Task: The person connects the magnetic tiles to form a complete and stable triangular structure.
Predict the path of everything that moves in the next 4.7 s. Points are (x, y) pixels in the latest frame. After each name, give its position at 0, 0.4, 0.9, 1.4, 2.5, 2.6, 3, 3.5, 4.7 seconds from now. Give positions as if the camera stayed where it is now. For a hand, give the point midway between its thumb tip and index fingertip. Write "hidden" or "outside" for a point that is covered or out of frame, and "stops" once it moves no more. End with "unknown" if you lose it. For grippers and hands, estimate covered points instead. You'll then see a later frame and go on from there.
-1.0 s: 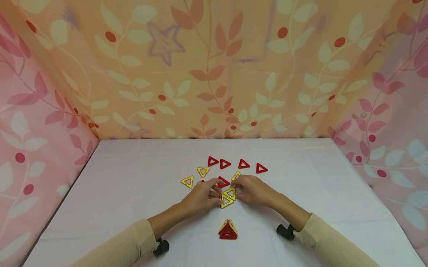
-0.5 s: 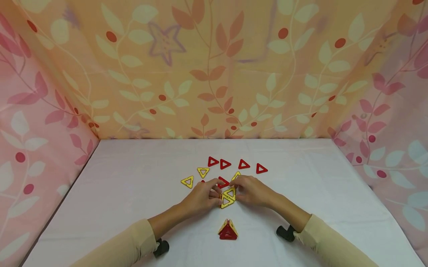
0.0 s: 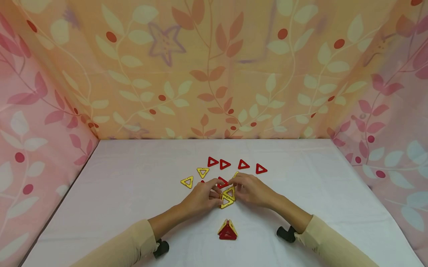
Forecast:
red triangular magnetic tile: hidden hidden (221, 197) (223, 198) (225, 198) (226, 199) (231, 198) stops
left hand: (224, 196) (224, 196) (223, 195) (226, 196) (223, 195) (223, 194) (225, 193) (222, 190) (187, 181)
right hand: (230, 190) (228, 192) (226, 199) (226, 199) (229, 196) (228, 196) (230, 197) stops

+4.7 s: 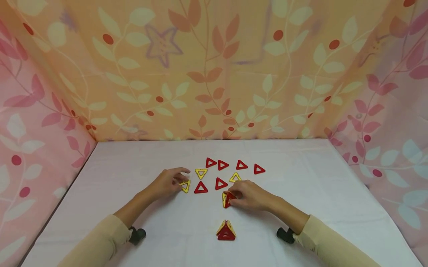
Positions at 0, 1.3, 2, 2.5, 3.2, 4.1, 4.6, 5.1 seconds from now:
yellow triangular magnetic tile: (185, 185) (201, 206) (212, 205) (218, 202) (218, 202) (223, 201) (224, 201) hidden
left hand: (186, 182) (202, 202) (213, 201) (217, 199) (218, 196) (224, 193) (227, 193) (228, 195)

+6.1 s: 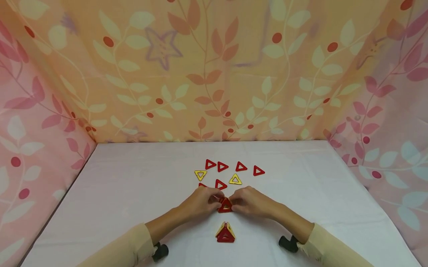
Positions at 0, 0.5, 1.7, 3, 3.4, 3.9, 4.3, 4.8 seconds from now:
yellow triangular magnetic tile: (225, 208) (224, 216) stops
red triangular magnetic tile: (225, 206) (224, 215) stops
red triangular magnetic tile: (202, 186) (202, 186) (204, 189) (210, 191) (210, 191) (211, 191) (212, 190) (215, 190)
left hand: (223, 204) (222, 212) (204, 188) (209, 185) (210, 186) (210, 185) (212, 185) (216, 184)
right hand: (229, 208) (229, 216) (219, 188) (219, 192) stops

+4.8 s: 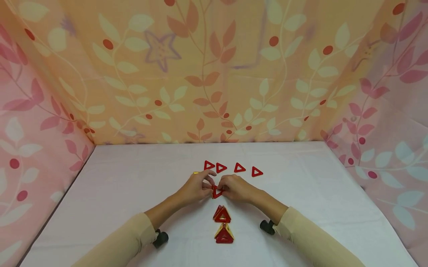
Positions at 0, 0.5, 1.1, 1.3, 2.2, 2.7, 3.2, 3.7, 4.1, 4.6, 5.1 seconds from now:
yellow triangular magnetic tile: hidden hidden hidden hidden hidden (233, 181) (231, 182) (227, 182) (224, 183) (221, 185) (221, 184)
right hand: (218, 194) (218, 194) (218, 193) (218, 194) (221, 190) (234, 176) (233, 180) (228, 181) (226, 181) (223, 183) (220, 186)

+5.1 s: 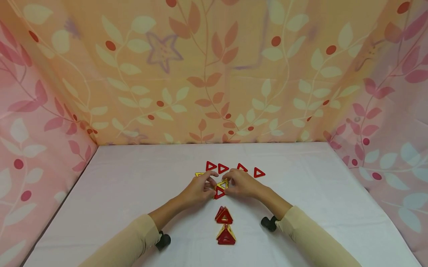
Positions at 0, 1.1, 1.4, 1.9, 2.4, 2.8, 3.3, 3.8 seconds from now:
yellow triangular magnetic tile: (223, 185) (222, 184) (221, 185) (219, 186) (219, 187) (217, 189) (216, 189) (214, 192)

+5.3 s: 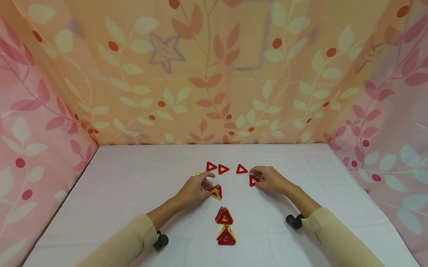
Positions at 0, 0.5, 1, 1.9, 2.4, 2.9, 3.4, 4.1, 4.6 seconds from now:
red triangular magnetic tile: (254, 180) (242, 186) (232, 190) (226, 192) (226, 191) (226, 191) (224, 190) stops
right hand: (252, 180) (240, 187) (229, 190) (224, 191) (225, 191) (225, 188) (222, 189) (219, 191) (219, 193)

